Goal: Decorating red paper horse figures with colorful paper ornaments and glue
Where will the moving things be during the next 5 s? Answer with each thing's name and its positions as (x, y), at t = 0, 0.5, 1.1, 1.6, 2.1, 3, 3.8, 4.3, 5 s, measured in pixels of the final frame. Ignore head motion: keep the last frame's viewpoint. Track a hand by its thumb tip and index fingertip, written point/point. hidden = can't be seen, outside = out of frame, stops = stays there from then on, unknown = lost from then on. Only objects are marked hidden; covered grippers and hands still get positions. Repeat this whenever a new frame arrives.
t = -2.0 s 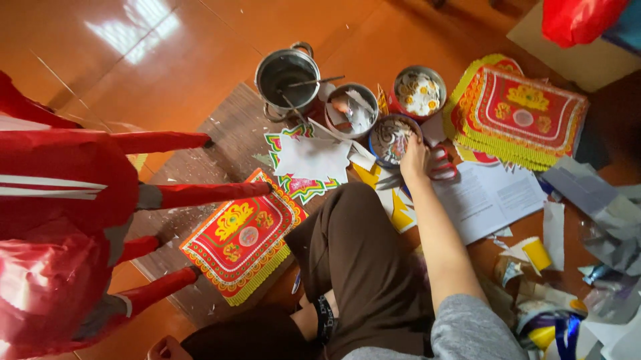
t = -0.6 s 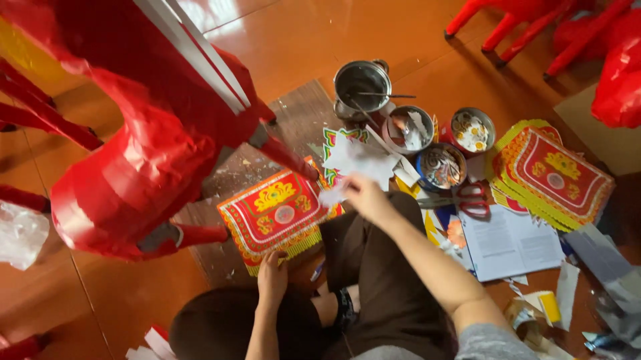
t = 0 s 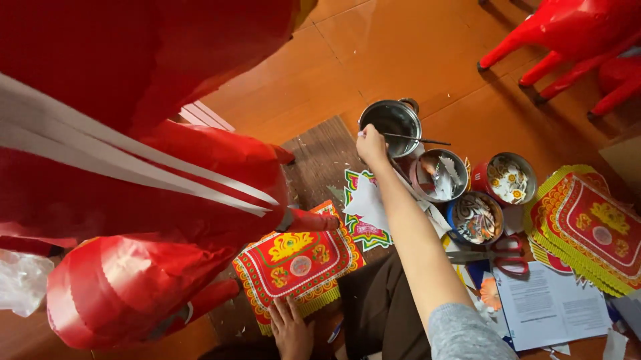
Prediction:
small patterned paper eye ornament: (362, 133) (380, 221) outside outside hidden outside hidden hidden hidden
left hand: (315, 323)/(287, 295) (318, 307)/(308, 291) outside outside unknown
right hand: (361, 133)/(362, 137) (392, 226)/(390, 222) outside outside unknown

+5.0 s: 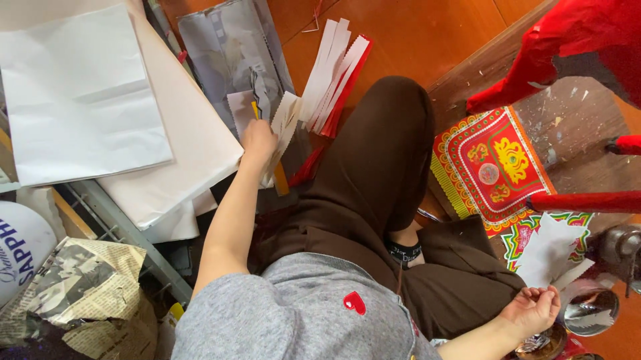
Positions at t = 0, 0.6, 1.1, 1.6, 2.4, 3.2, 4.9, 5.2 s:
gray scalloped paper cutout: hidden hidden (406, 174) (417, 187) (433, 196) (480, 229) (471, 239) (464, 235)
bunch of gray paper cutouts: (250, 75) (241, 75) (405, 149) (422, 173) (421, 172) (302, 42) hidden hidden
left hand: (274, 136)/(268, 134) (253, 82)/(249, 77) (402, 146)/(408, 122) (421, 193)/(420, 181) (419, 180)/(425, 177) (297, 46)/(299, 39) unknown
right hand: (549, 290)/(552, 291) (545, 289)/(552, 291) (433, 219)/(456, 204) (426, 210)/(435, 210) (448, 216)/(443, 204) (483, 238)/(483, 236) (478, 243)/(458, 244) (472, 240)/(452, 241)

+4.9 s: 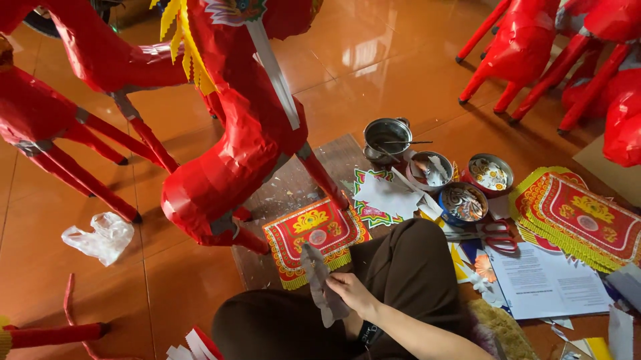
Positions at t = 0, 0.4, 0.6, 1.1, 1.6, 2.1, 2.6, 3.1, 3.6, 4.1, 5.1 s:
gray scalloped paper cutout: (322, 284) (321, 287) (333, 271) (356, 258) (355, 258) (353, 262) (351, 262) (331, 258) (322, 273) (325, 281) (316, 230)
right hand: (326, 278)/(325, 294) (325, 281)/(325, 297) (338, 270)/(331, 272) (359, 255)/(355, 263) (358, 255)/(355, 267) (354, 259)/(352, 259) (358, 262)/(356, 262) (338, 269)/(337, 268) (333, 266)/(331, 256) (330, 283)/(329, 278) (322, 241)/(321, 240)

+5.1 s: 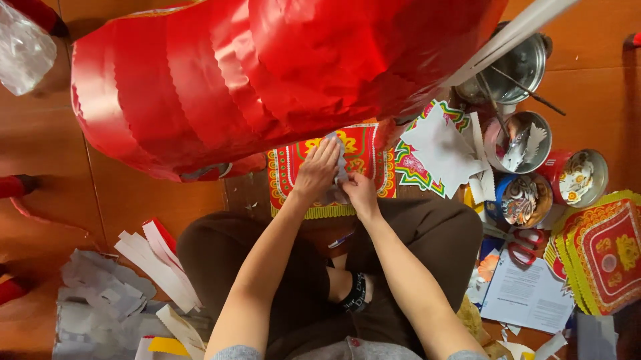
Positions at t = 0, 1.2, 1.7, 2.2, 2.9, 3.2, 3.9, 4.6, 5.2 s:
red and gold paper saddle panel: (340, 162) (332, 168) (332, 175) (327, 166) (318, 170) (323, 190) (286, 247) (292, 169) (289, 135)
gray scalloped paper cutout: (339, 165) (335, 185) (339, 187) (332, 178) (318, 192) (348, 208) (318, 202) (277, 194) (282, 158)
left hand: (338, 167)/(340, 145) (291, 197)/(272, 190) (300, 195)/(291, 192) (282, 175)/(269, 170) (284, 191)/(283, 180) (245, 186)/(258, 167) (271, 288)/(276, 282) (100, 183)/(105, 185) (118, 173)/(119, 177)
right hand: (340, 183)/(339, 177) (336, 233)/(335, 228) (326, 241)/(308, 225) (305, 224)/(306, 226) (333, 216)/(328, 214) (309, 287)/(302, 288) (309, 286)/(304, 277) (368, 181)/(368, 183) (379, 125)/(395, 147)

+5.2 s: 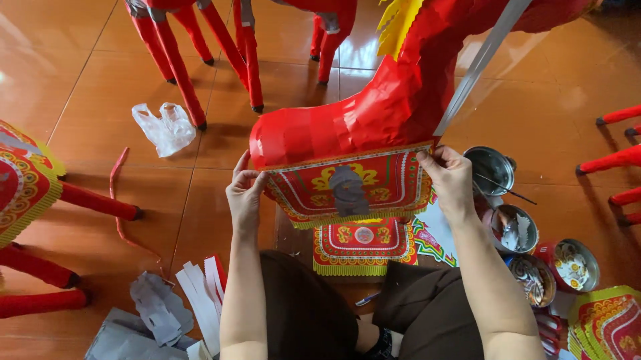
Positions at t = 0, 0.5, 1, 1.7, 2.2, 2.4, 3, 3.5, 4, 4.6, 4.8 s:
red and gold paper saddle panel: (348, 187) (347, 182) (358, 181) (360, 183) (357, 183) (359, 183) (341, 184) stops
left hand: (268, 173)/(265, 177) (273, 173)/(267, 176) (361, 138)/(338, 108) (346, 137)/(334, 116) (345, 137)/(334, 117) (346, 136)/(334, 116) (339, 124)/(328, 97) (279, 204)/(261, 186) (264, 200)/(247, 179) (275, 112)/(272, 110) (263, 114)/(262, 111)
right hand: (415, 151)/(423, 163) (418, 148)/(430, 156) (413, 155)/(426, 158) (417, 147)/(425, 150) (445, 139)/(464, 117) (412, 152)/(468, 105) (454, 137)/(468, 116) (322, 172)/(310, 172) (345, 163)/(316, 140) (433, 285)/(434, 279) (432, 276)/(431, 274)

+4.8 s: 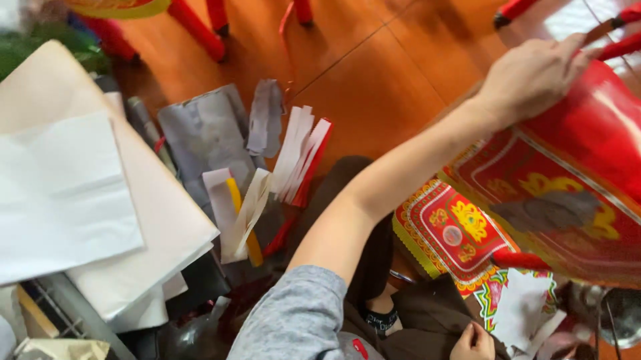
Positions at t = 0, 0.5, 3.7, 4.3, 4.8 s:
dark glue stick: hidden hidden outside (467, 319) (446, 307)
white paper strip: hidden (304, 119) (335, 188) (443, 299) (455, 270)
left hand: (584, 56)/(574, 48) (307, 113)/(309, 120) (346, 165)/(349, 150) (462, 276)/(466, 270) (447, 274)/(472, 263)
right hand: (473, 324)/(474, 323) (475, 325)/(480, 324) outside outside outside/(459, 355)

